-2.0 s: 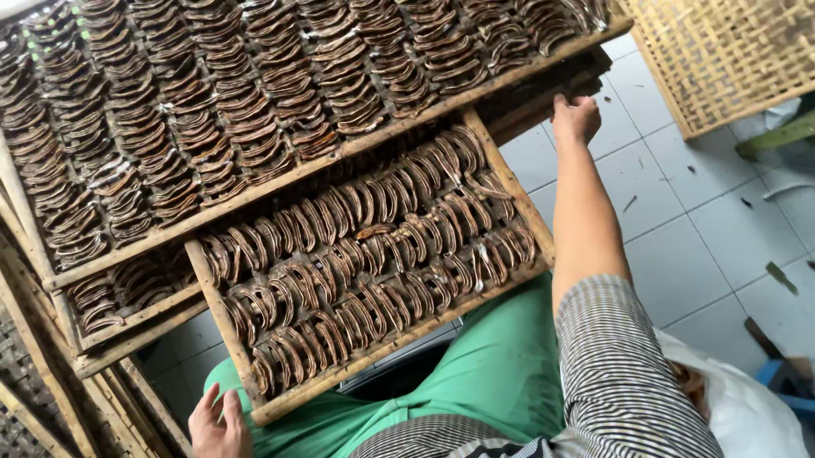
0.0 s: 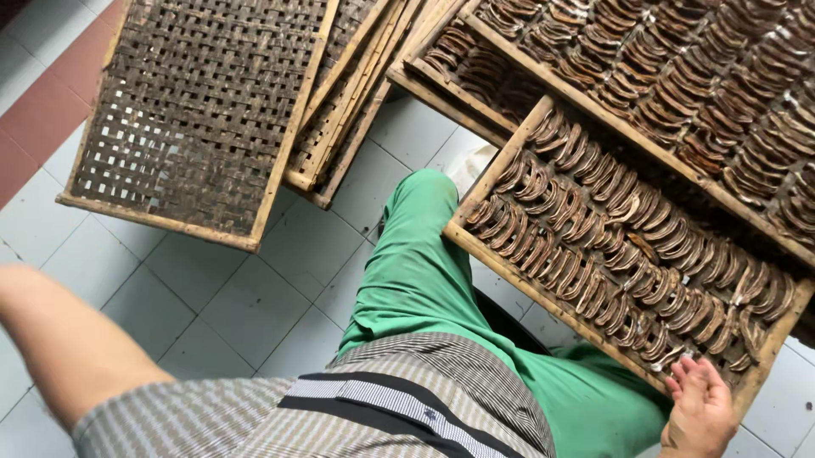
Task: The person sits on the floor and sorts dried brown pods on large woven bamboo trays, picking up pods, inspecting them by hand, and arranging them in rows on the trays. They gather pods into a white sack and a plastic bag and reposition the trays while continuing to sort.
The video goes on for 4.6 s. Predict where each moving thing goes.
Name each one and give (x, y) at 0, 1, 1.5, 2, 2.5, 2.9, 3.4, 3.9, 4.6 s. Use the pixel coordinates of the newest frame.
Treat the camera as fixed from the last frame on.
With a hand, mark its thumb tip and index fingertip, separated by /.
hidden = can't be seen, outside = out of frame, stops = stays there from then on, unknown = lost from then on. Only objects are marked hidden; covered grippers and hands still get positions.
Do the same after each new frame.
large bamboo tray filled with rows of dried pods: (713, 70) (713, 70) (713, 70) (713, 70) (713, 70) (752, 75) (753, 58) (646, 115) (598, 174)
right hand: (701, 368)/(701, 361) (647, 354)/(676, 363) unknown

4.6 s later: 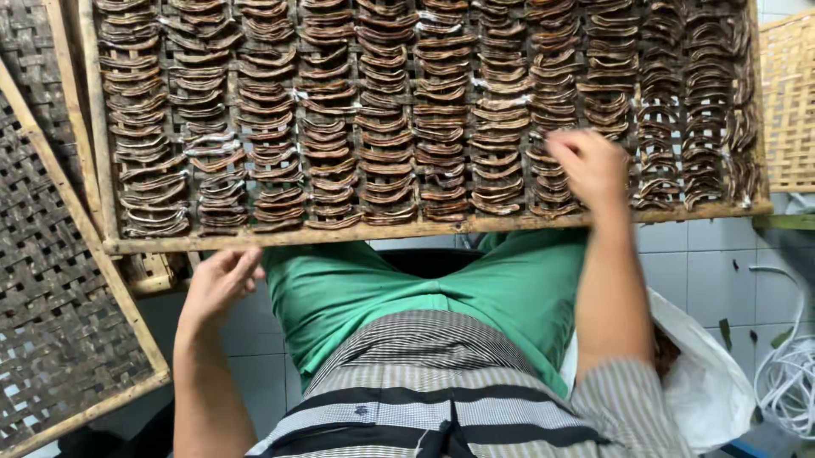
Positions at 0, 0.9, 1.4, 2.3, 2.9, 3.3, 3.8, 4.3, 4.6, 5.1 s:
translucent white plastic bag: hidden hidden hidden hidden (42, 252) (42, 252) outside (25, 315) (127, 208) (301, 128)
left hand: (255, 253)/(261, 256) (427, 117)/(413, 64) (408, 77)/(386, 38) (413, 59)/(413, 60) (412, 63)/(409, 40) (4, 340)/outside outside (147, 237)/(176, 230) (292, 66)/(352, 99) (490, 148)/(464, 115)
right hand: (554, 146)/(556, 139) (449, 126)/(426, 103) outside (434, 49)/(434, 47) outside (471, 13)/outside (424, 108)/(426, 95) (303, 316)/(287, 217) (402, 183)/(409, 126) (522, 104)/(513, 130)

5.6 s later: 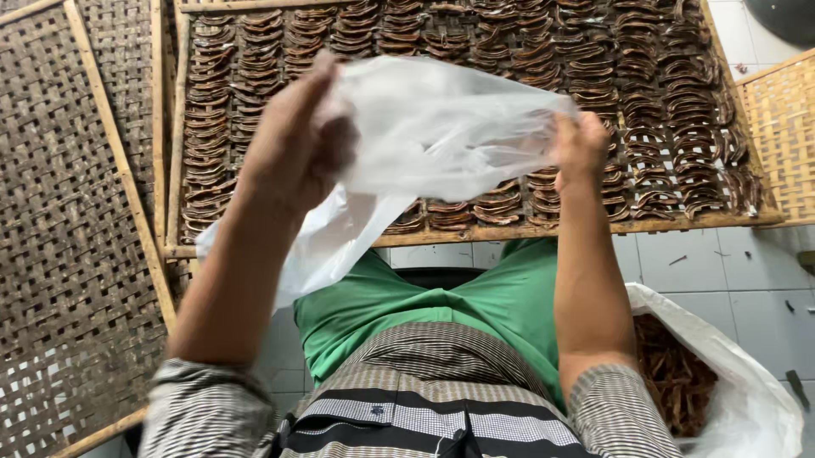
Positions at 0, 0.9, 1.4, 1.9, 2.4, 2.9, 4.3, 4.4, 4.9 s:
translucent white plastic bag: (401, 153) (493, 180) (411, 194) (488, 196) (532, 124) (544, 152) (261, 124) stops
small bunch of dried brown pods: hidden hidden hidden hidden hidden hidden (568, 126) (591, 129) (609, 153)
left hand: (336, 105)/(349, 118) (579, 299)/(591, 284) (318, 84)/(337, 78) (535, 309)/(563, 253) (503, 234)/(519, 220) (428, 131)/(444, 62) (480, 193)/(487, 177) (511, 168)/(524, 152) (575, 160)/(581, 154)
right hand: (568, 98)/(563, 107) (492, 129)/(479, 113) (496, 235)/(483, 220) (496, 124)/(467, 99) (574, 107)/(575, 60) (583, 82)/(570, 38) (565, 127)/(569, 126) (583, 132)/(587, 122) (604, 151)/(613, 146)

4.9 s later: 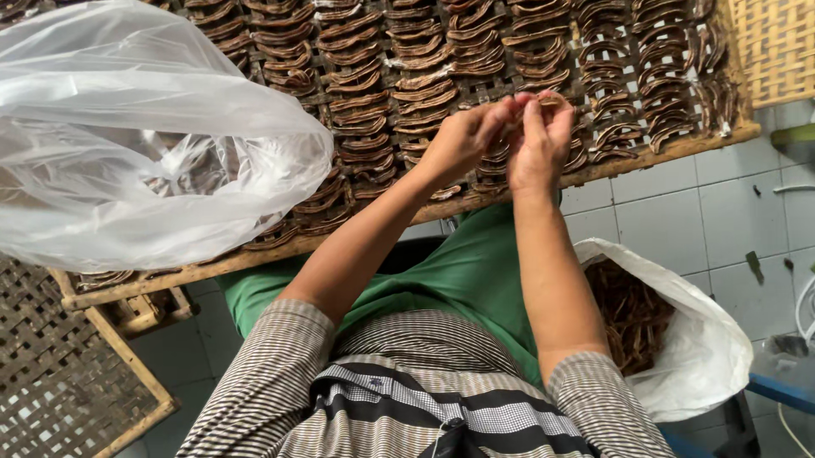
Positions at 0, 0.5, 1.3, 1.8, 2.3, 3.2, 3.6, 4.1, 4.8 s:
translucent white plastic bag: (146, 140) (146, 140) (132, 158) (176, 140) outside outside outside (186, 392) (218, 340)
small bunch of dried brown pods: (541, 102) (474, 104) (162, 175) hidden hidden hidden hidden hidden hidden
left hand: (505, 117)/(513, 105) (382, 142)/(376, 132) (87, 155)/(93, 133) (93, 168)/(55, 205) outside outside outside (203, 455)/(167, 428) (237, 376)/(197, 366)
right hand: (536, 100)/(546, 91) (481, 105)/(481, 95) (187, 181)/(168, 170) (231, 30)/(225, 4) unknown

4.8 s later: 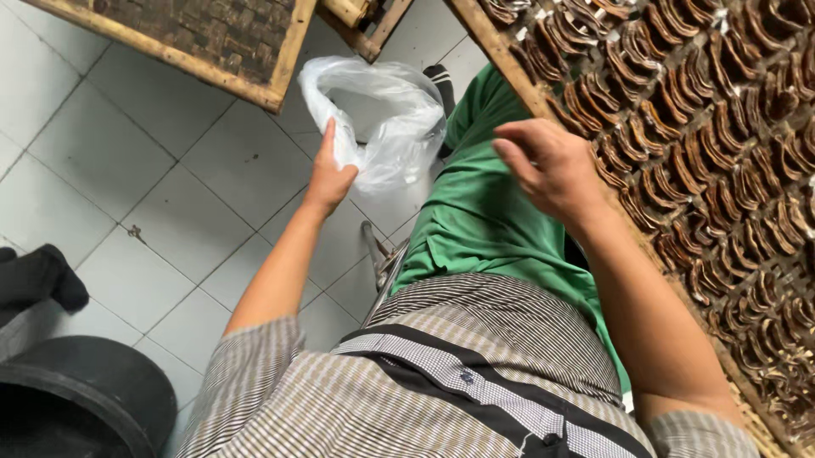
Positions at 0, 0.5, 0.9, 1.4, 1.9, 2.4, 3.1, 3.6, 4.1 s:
translucent white plastic bag: (376, 125) (277, 135) outside outside outside outside outside outside outside
left hand: (353, 167)/(333, 115) (156, 200)/(132, 82) outside outside outside outside outside outside outside
right hand: (496, 147)/(500, 133) (405, 60)/(412, 38) unknown

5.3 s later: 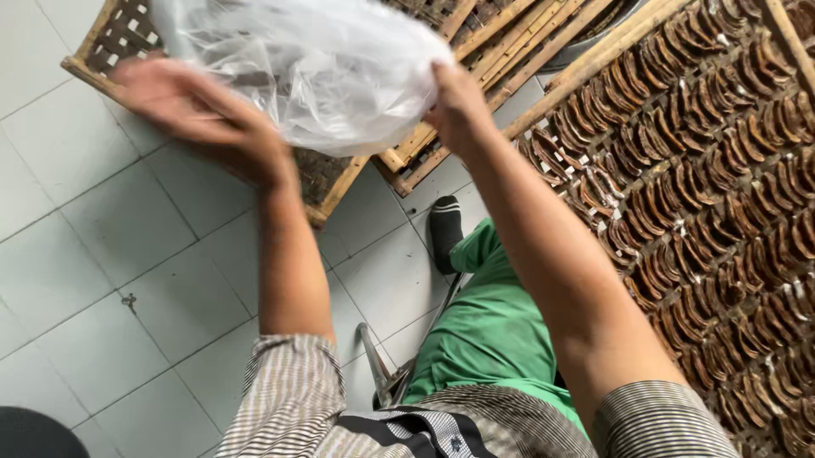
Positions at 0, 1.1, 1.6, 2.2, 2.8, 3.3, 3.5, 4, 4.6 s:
translucent white plastic bag: (306, 70) (377, 96) (367, 57) (339, 59) stops
left hand: (246, 60)/(192, 33) (375, 78)/(358, 61) (338, 64)/(337, 48) (505, 134)/(523, 133) (539, 161)/(549, 156) (522, 162)/(539, 167) (519, 165)/(536, 160) (533, 160)/(540, 159) (554, 132)/(568, 133)
right hand: (434, 55)/(416, 60) (442, 121)/(436, 111) (453, 102)/(428, 88) (616, 256)/(622, 243) (670, 379)/(678, 375) stops

